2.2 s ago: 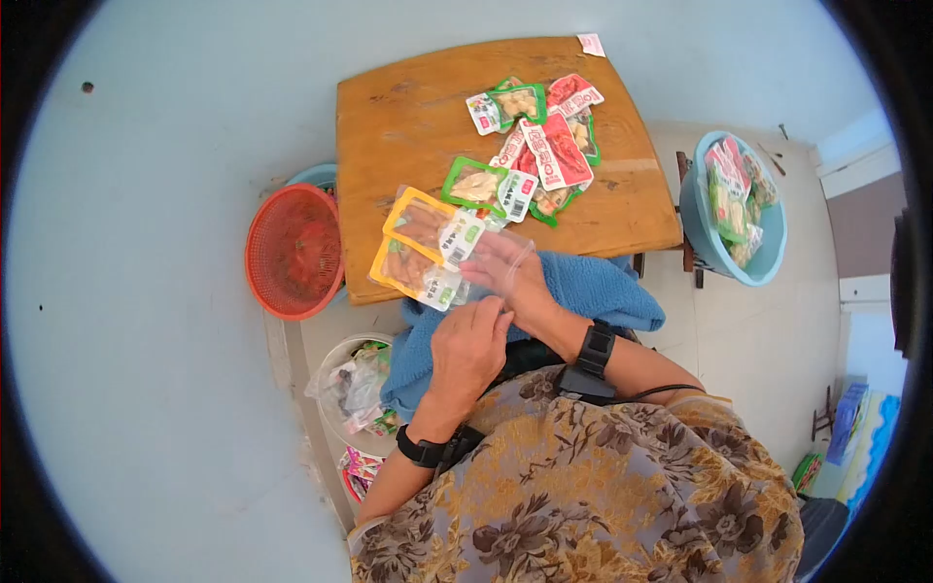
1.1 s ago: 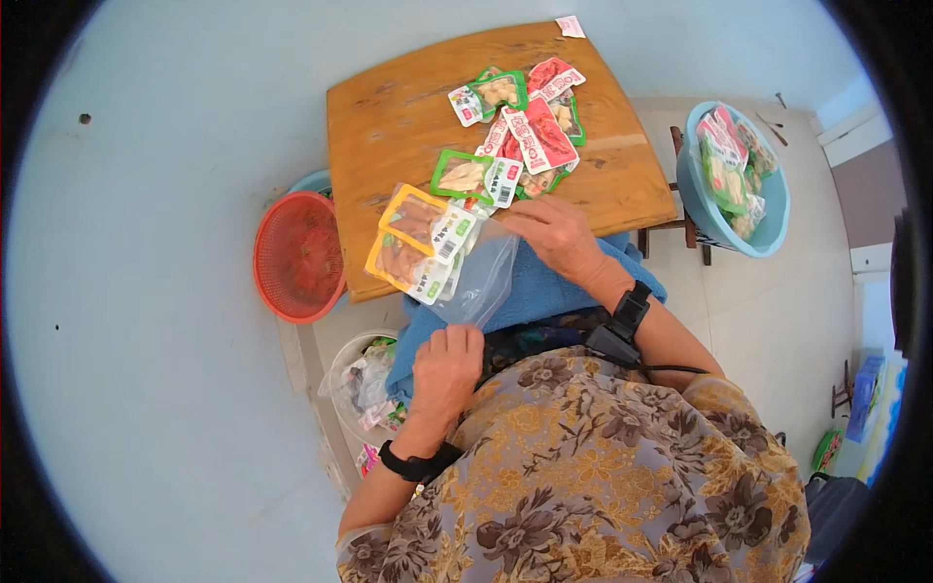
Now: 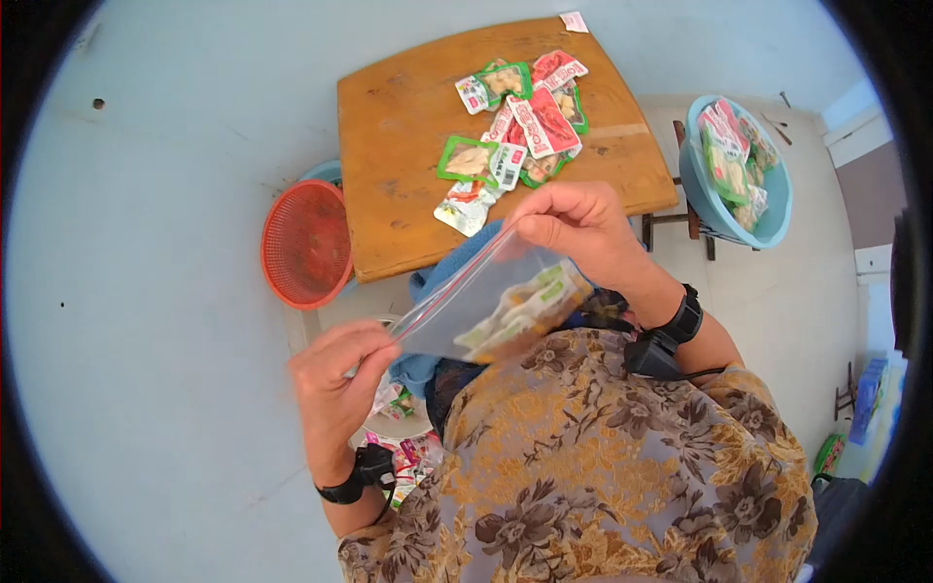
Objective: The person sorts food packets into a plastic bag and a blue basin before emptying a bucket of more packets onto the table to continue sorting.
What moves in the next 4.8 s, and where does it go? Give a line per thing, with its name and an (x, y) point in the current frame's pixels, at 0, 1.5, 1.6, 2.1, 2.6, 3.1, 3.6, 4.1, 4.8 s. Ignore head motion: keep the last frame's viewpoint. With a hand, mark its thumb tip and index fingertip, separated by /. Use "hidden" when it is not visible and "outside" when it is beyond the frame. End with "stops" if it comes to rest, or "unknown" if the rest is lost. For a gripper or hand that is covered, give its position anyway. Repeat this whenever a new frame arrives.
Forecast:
clear zip bag of yellow food packets: (499, 303) (536, 286) (540, 287) (539, 299) (542, 297) (512, 303) (505, 326) (525, 272) (599, 232)
left hand: (389, 349)/(386, 343) (510, 289)/(500, 285) (515, 290)/(502, 288) (519, 308)/(506, 304) (521, 306)/(504, 306) (501, 274)/(496, 283) (513, 292)/(508, 301) (436, 248)/(484, 254) (585, 245)/(574, 218)
right hand: (520, 226)/(511, 230) (566, 247)/(556, 253) (563, 258)/(556, 259) (562, 281)/(556, 281) (554, 325)/(548, 311) (569, 330)/(562, 319) (551, 327)/(531, 303) (544, 265)/(538, 253) (632, 248)/(614, 221)

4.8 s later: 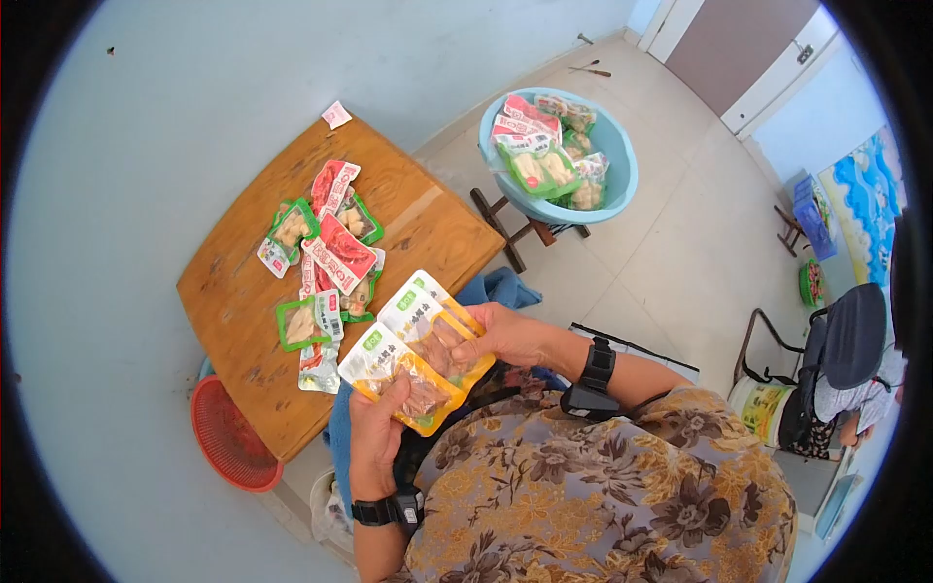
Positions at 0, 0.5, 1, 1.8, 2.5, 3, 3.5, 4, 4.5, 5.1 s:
clear zip bag of yellow food packets: (417, 354) (455, 326) (445, 320) (430, 335) (471, 380) (481, 366) (467, 344) (464, 332) (493, 296) (617, 116)
left hand: (407, 380)/(393, 351) (453, 370)/(441, 340) (439, 358)/(432, 335) (429, 367)/(419, 349) (464, 404)/(464, 388) (450, 387)/(461, 366) (465, 373)/(444, 332) (449, 360)/(435, 324) (443, 348)/(442, 322) (415, 351)/(425, 346)
right hand: (453, 354)/(431, 329) (492, 322)/(471, 301) (499, 326)/(461, 295) (486, 319)/(478, 293) (505, 371)/(482, 343) (499, 351)/(484, 344) (488, 325)/(479, 322) (510, 317)/(479, 310) (526, 295)/(508, 268) (624, 143)/(629, 123)

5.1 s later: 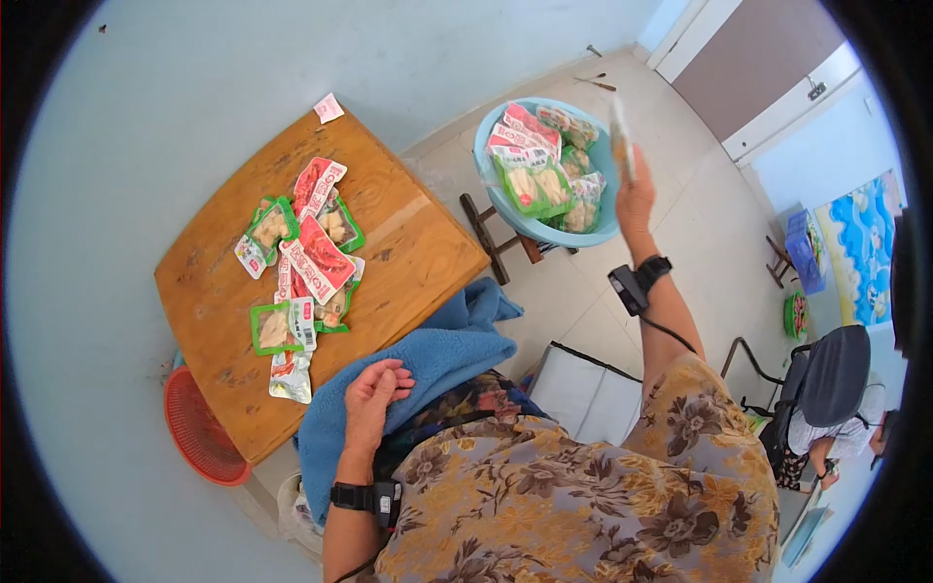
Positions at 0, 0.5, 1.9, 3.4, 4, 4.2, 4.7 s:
clear zip bag of yellow food packets: (622, 138) (589, 155) (581, 157) (595, 175) (591, 166) stops
right hand: (626, 167)/(634, 147) (580, 192)/(592, 162) (579, 195)/(572, 171) (614, 197)/(611, 191) (571, 176)/(589, 160) stops

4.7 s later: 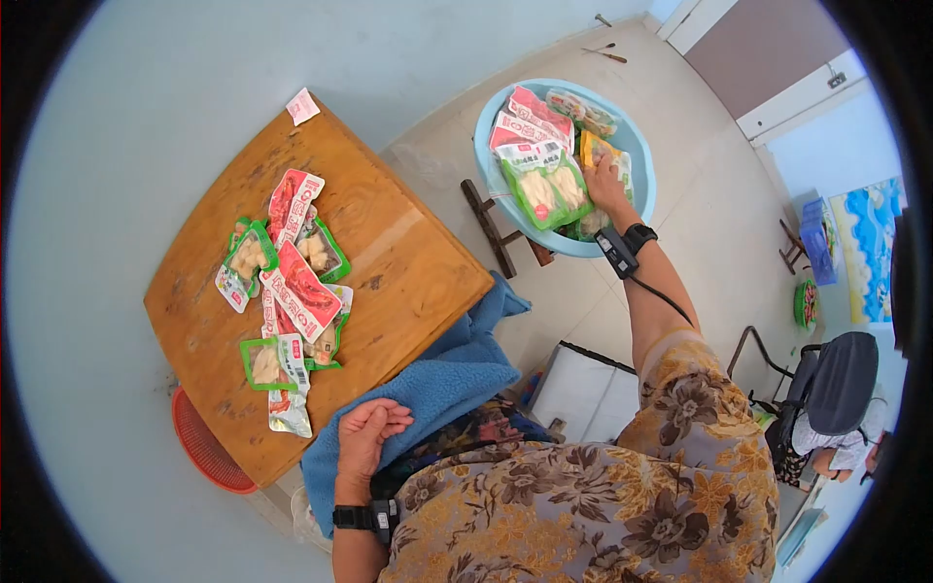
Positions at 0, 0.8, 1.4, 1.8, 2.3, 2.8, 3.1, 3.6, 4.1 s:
clear zip bag of yellow food packets: (605, 163) (611, 165) (608, 158) (606, 163) (603, 163) (608, 159) (608, 175) (604, 187) (604, 187)
left hand: (380, 407)/(394, 404) (381, 408)/(395, 403) (380, 408)/(395, 405) (381, 407)/(396, 404) (381, 409)/(396, 406) (381, 410)/(394, 403) (378, 410)/(394, 403) (339, 468)/(352, 453) (317, 545)/(318, 540)
right hand: (585, 167)/(604, 155) (616, 166)/(606, 165) (609, 166)/(617, 139) (596, 181)/(606, 153) (599, 183)/(602, 148) (594, 180)/(598, 153) (606, 172)/(610, 144) (347, 433)/(351, 427) (350, 447)/(358, 442)

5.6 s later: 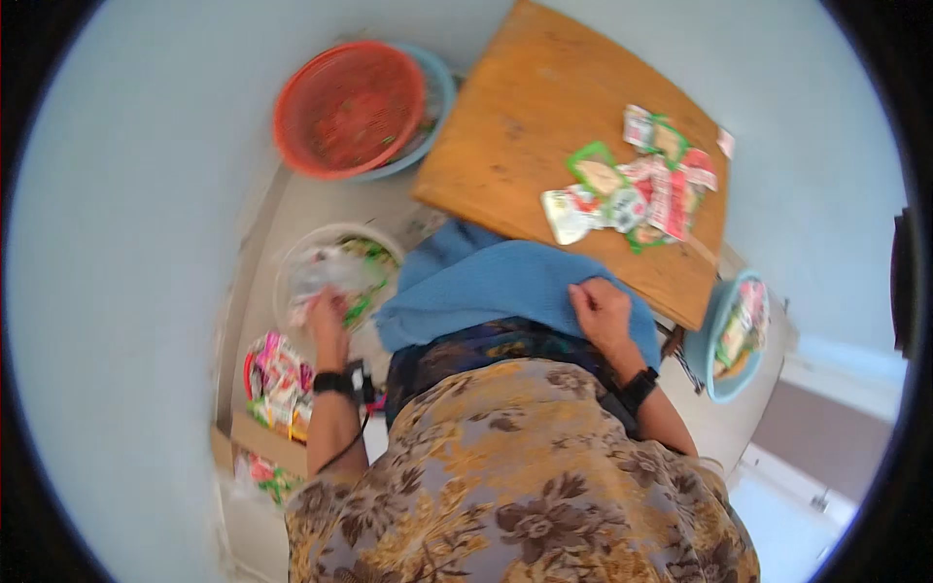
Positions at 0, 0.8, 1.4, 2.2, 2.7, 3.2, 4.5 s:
empty clear zip bag: (335, 277) (597, 267) (611, 313) (598, 329) (597, 313) (583, 318) (484, 288)
left hand: (330, 287)/(335, 291) (561, 257)/(564, 259) (536, 271)/(540, 287) (529, 301)/(528, 320) (503, 273)/(509, 290) (511, 303)/(510, 304) (408, 298)/(421, 302)
right hand: (574, 290)/(583, 295) (600, 308)/(618, 271) (659, 287)/(645, 291) (637, 287)/(632, 292) (651, 279)/(641, 286) (649, 276)/(640, 282) (592, 291)/(586, 285)

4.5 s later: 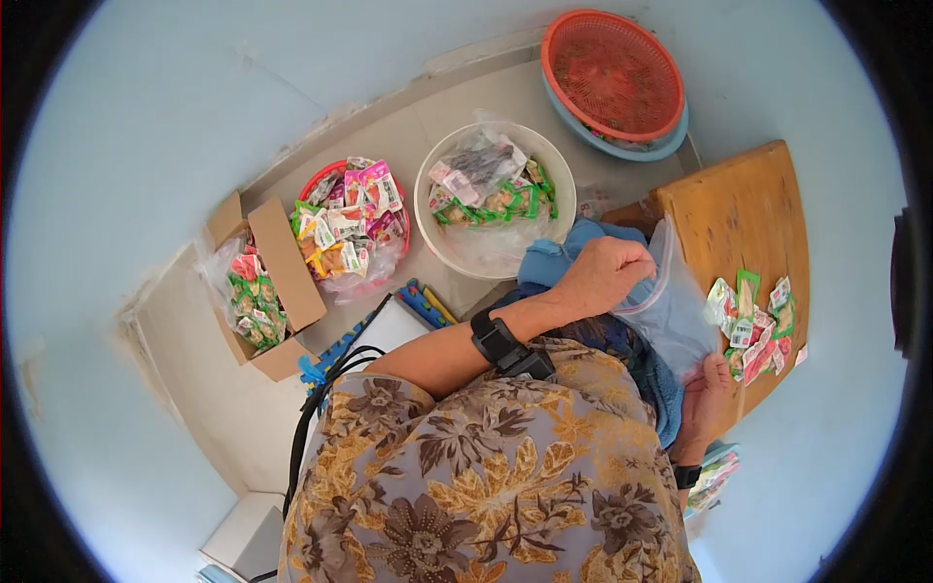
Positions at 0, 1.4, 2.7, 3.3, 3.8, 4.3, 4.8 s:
empty clear zip bag: (674, 303) (663, 294) (750, 259) (693, 246) (668, 245) (657, 255) (659, 255)
left hand: (647, 263)/(644, 273) (624, 258)/(622, 268) (724, 311)/(758, 297) (709, 331)/(718, 318) (682, 335)/(684, 327) (489, 226)/(479, 217) (487, 257)/(472, 251)
right hand: (706, 365)/(706, 358) (694, 359)/(694, 353) (757, 359)/(746, 328) (707, 333)/(697, 330) (686, 324)/(673, 328) (683, 314)/(672, 328) (682, 315)/(672, 330)

